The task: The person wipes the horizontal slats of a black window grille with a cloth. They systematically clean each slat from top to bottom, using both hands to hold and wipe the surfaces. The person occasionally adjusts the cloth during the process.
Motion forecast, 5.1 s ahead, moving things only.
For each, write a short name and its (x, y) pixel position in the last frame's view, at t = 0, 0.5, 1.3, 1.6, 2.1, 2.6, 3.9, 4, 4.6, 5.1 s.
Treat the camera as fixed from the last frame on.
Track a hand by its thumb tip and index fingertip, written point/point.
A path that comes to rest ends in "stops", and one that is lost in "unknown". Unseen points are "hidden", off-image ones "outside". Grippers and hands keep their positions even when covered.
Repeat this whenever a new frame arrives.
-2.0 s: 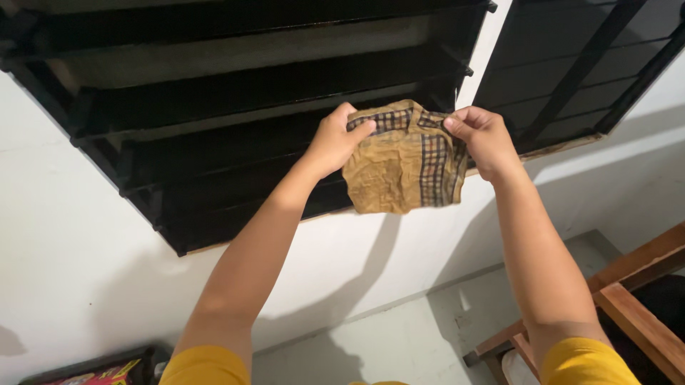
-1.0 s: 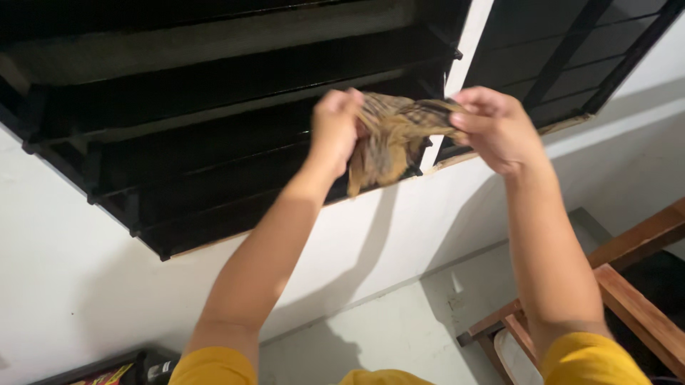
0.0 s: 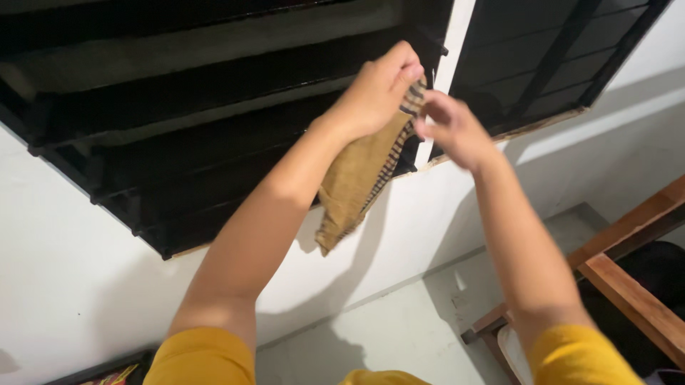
tan cloth with plaid border: (364, 171) (393, 131) (366, 135) (377, 128) (379, 134) (340, 175) (333, 140) (351, 124) (366, 112) (366, 117)
left hand: (418, 68)/(410, 73) (362, 156)/(366, 137) (299, 101)/(291, 99) (302, 136)/(287, 128) (240, 89)/(230, 84) (309, 32)/(318, 19) (328, 43)/(337, 36) (317, 50)/(325, 42) (299, 56)/(298, 49) (287, 39)/(291, 26)
right hand: (416, 131)/(413, 110) (450, 23)/(450, 32) (464, 67)/(467, 70) (509, 23)/(516, 28) (531, 33)/(550, 18) (420, 0)/(448, 5) (394, 166)/(390, 143) (411, 132)/(408, 107) (436, 46)/(438, 34) (437, 54)/(441, 39)

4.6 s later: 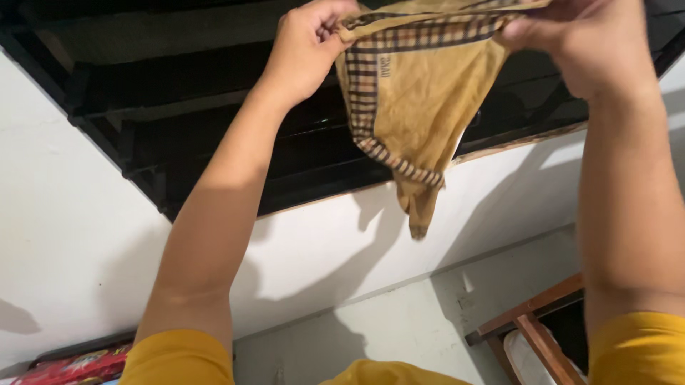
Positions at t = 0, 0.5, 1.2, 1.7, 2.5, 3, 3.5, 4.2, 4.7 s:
tan cloth with plaid border: (420, 96) (418, 102) (391, 153) (360, 100) (370, 90) (384, 86) (395, 147) (379, 99) (390, 110)
left hand: (353, 30)/(353, 22) (343, 10)/outside (433, 31)/(427, 36) outside outside outside outside (353, 16)/(342, 8) (330, 44)/(332, 39)
right hand: (511, 26)/(517, 13) (509, 36)/(518, 19) (404, 122)/(397, 103) (429, 148)/(423, 140) (509, 88)/(506, 85) (519, 73)/(524, 68) (494, 19)/(489, 11) (442, 69)/(442, 69) (444, 115)/(444, 84)

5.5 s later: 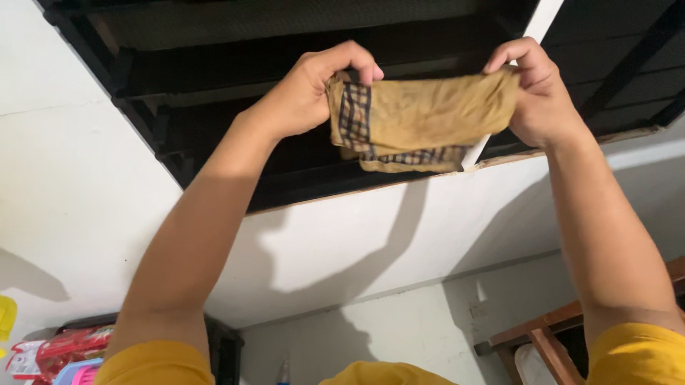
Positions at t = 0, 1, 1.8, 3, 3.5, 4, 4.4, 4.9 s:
tan cloth with plaid border: (420, 118) (431, 121) (413, 119) (399, 146) (418, 140) (448, 144) (558, 88) (454, 81)
left hand: (369, 92)/(366, 81) (362, 84)/(373, 89) (358, 99)/(354, 101) (400, 95)/(404, 126) (405, 125)/(415, 119) (362, 123)/(360, 115) (282, 105)/(276, 95) (243, 112)/(236, 102)
right hand: (487, 86)/(493, 73) (514, 94)/(522, 102) (485, 92)/(473, 93) (418, 140)/(422, 124) (440, 149)/(426, 118) (465, 131)/(454, 124) (564, 96)/(594, 70) (439, 101)/(439, 74)

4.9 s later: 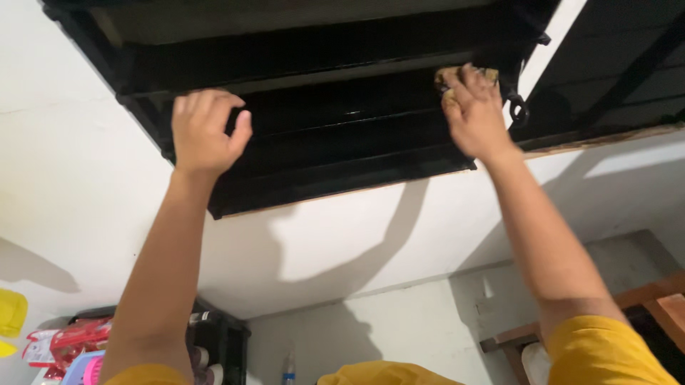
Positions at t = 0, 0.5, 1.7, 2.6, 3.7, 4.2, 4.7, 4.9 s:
tan cloth with plaid border: (464, 81) (394, 82) (480, 70) (273, 91) (214, 122) (299, 121) (499, 72) (488, 85)
left hand: (247, 114)/(240, 104) (207, 109)/(206, 99) (192, 92)/(179, 80) (125, 84)/(102, 68) (172, 78)/(173, 58) (265, 141)/(261, 132) (227, 95)/(223, 94) (258, 99)/(247, 95)
right hand: (448, 102)/(449, 74) (369, 96)/(376, 87) (471, 78)/(473, 64) (255, 107)/(257, 93) (198, 150)/(198, 122) (302, 146)/(289, 114) (488, 88)/(490, 75) (471, 87)/(479, 72)

